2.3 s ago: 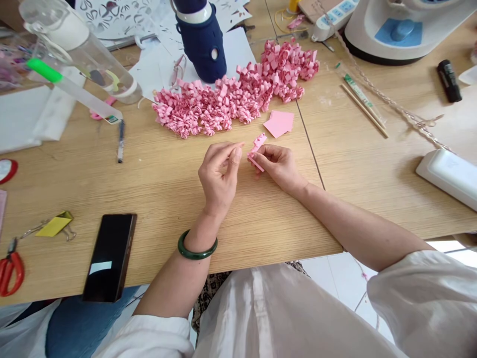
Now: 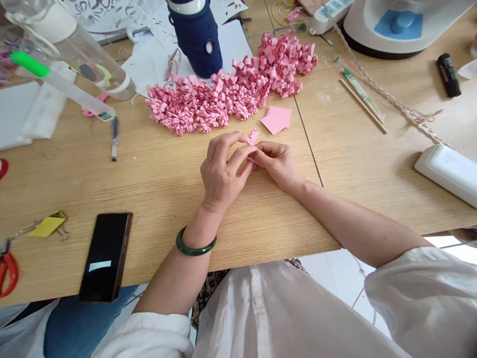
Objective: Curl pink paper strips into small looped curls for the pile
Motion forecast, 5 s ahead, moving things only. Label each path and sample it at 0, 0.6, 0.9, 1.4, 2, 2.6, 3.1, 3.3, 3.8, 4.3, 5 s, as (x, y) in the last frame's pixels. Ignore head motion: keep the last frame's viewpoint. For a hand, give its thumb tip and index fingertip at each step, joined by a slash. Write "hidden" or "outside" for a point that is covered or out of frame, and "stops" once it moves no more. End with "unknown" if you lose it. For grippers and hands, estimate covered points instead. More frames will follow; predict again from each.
pink fringed paper strip: (252, 141) (255, 141) (253, 139) (255, 138) (248, 147) (248, 145) (253, 143) (255, 146) (261, 140) (267, 141) (269, 142)
left hand: (251, 156)/(257, 148) (244, 150)/(240, 151) (245, 150)/(239, 150) (246, 151)/(239, 150) (242, 145)/(234, 149) (247, 149)/(238, 147) (245, 149)/(239, 147) (248, 150)/(240, 147) (244, 147)/(242, 153) (248, 149)/(244, 154) (252, 152)/(246, 154)

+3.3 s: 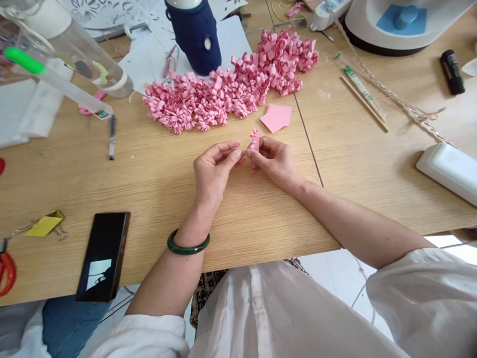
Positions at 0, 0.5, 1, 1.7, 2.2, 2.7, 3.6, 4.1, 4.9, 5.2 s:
pink fringed paper strip: (254, 144) (260, 139) (267, 139) (269, 141) (268, 139) stops
left hand: (247, 148)/(239, 145) (243, 146)/(241, 151) (247, 147)/(243, 153) (251, 150)/(245, 152) (252, 151)/(247, 153) (251, 148)/(243, 156) (252, 153)/(245, 155) (250, 150)/(242, 155) stops

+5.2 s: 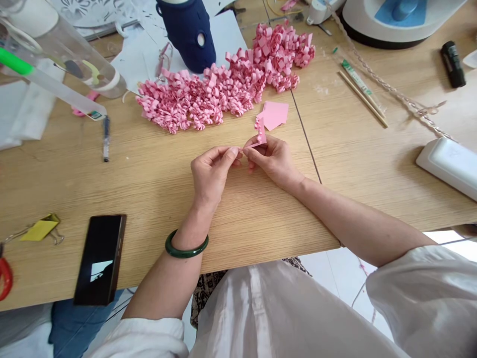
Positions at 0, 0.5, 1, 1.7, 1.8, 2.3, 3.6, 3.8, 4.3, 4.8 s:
right hand: (236, 148)/(245, 152) (234, 150)/(244, 152) (232, 157)/(243, 157) (238, 142)/(247, 149) (237, 143)/(246, 149) (235, 147)/(245, 151) (236, 146)/(246, 152) (236, 146)/(246, 152) (237, 148)/(245, 153) (237, 143)/(248, 149)

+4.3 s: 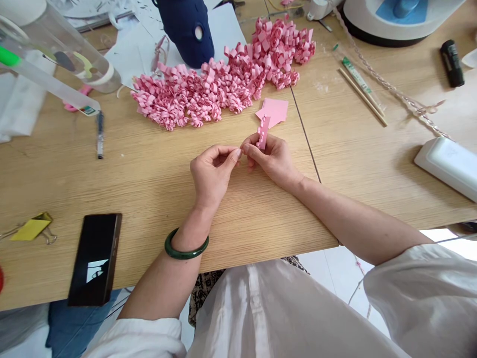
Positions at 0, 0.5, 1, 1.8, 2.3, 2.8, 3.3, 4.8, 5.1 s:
pink fringed paper strip: (262, 140) (262, 136) (260, 137) (261, 135) (260, 134) (257, 136) (257, 135) (244, 153) (245, 157)
left hand: (240, 149)/(239, 152) (237, 143)/(242, 147) (240, 147)/(240, 152) (241, 145)/(241, 152) (242, 148)/(240, 154) (243, 146)/(239, 157) (242, 146)/(242, 149) (237, 141)/(230, 123) (243, 147)/(243, 150)
right hand: (236, 145)/(244, 150) (236, 141)/(246, 147) (235, 145)/(244, 150) (234, 142)/(246, 148) (235, 144)/(245, 150) (235, 146)/(244, 151) (238, 143)/(246, 149) (234, 154)/(249, 163) (235, 154)/(251, 166)

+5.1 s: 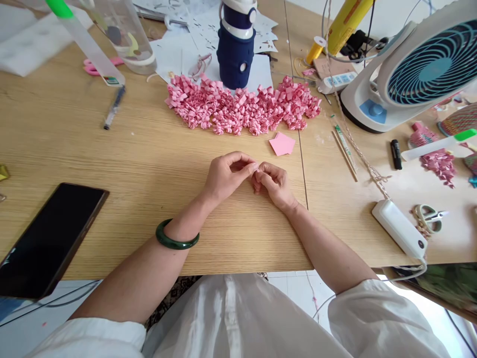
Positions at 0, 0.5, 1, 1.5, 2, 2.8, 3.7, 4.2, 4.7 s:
left hand: (259, 165)/(255, 167) (248, 153)/(244, 158) (255, 161)/(252, 166) (252, 158)/(250, 165) (252, 159)/(249, 165) (255, 165)/(253, 171) (263, 163)/(259, 170) (259, 164)/(258, 170) (256, 163)/(254, 168)
right hand: (251, 168)/(258, 182) (264, 157)/(256, 169) (258, 159)/(252, 169) (257, 160)/(252, 166) (257, 160)/(251, 166) (256, 161)/(260, 170) (260, 160)/(257, 159) (259, 159)/(255, 165) (250, 164)/(255, 175)

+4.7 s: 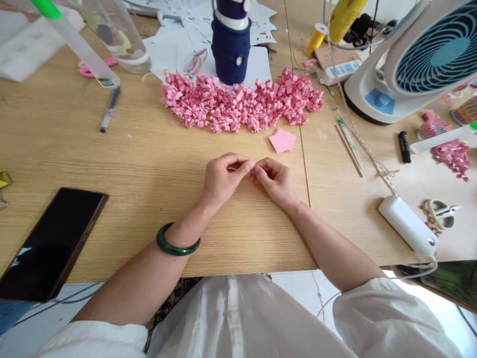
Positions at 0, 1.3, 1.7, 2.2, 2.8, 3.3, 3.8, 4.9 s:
pink fringed paper strip: (254, 170) (273, 158) (264, 155) (265, 154) (264, 150) (270, 149) (268, 152) (263, 154)
right hand: (248, 163)/(254, 174) (255, 160)/(257, 166) (257, 159)/(260, 165) (259, 158)/(260, 164) (254, 164)/(258, 168) (258, 159)/(260, 166) (257, 159)/(260, 166) (250, 165)/(255, 172)

